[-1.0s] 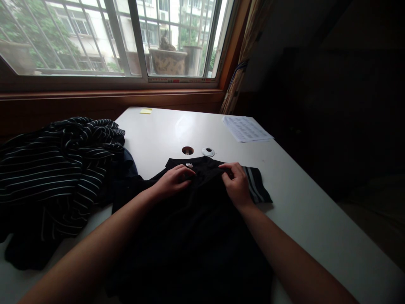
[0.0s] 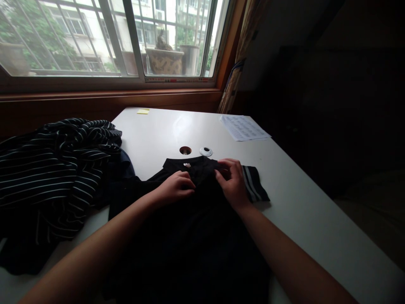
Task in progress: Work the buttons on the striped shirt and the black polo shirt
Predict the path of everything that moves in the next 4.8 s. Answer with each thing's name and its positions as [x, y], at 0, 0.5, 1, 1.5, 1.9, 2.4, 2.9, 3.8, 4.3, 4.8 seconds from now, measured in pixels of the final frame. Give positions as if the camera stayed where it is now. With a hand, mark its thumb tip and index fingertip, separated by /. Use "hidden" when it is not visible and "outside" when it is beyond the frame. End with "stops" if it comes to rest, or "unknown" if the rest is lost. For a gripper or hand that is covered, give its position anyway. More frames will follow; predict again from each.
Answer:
left hand: [196, 192]/[196, 191] [195, 185]/[189, 186] [194, 185]/[193, 184] [194, 187]/[194, 186] [195, 186]/[194, 186] [195, 189]/[192, 189] [195, 188]/[194, 188] [195, 188]/[194, 186] [195, 189]/[197, 189] [185, 180]/[191, 167]
right hand: [219, 171]/[219, 163] [204, 190]/[200, 188] [197, 191]/[198, 190] [197, 191]/[197, 190] [198, 190]/[199, 188] [198, 190]/[198, 188] [199, 189]/[198, 188] [198, 190]/[197, 189] [208, 184]/[197, 172] [213, 177]/[204, 172]

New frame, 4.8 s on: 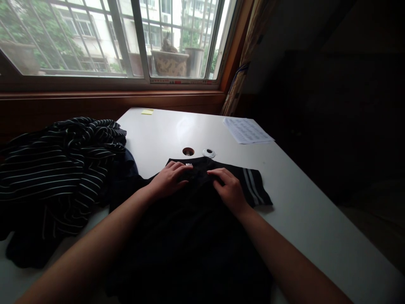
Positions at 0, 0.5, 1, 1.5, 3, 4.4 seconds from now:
left hand: [188, 181]/[194, 169] [185, 180]/[189, 172] [185, 179]/[187, 170] [185, 179]/[187, 170] [175, 168]/[177, 163] [210, 231]/[206, 234]
right hand: [216, 179]/[207, 173] [220, 176]/[214, 169] [222, 174]/[219, 167] [222, 173]/[220, 167] [213, 181]/[211, 170] [215, 186]/[213, 175]

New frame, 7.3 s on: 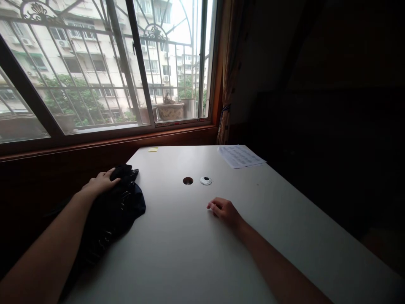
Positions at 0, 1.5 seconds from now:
left hand: [124, 176]/[116, 167] [126, 183]/[123, 174]

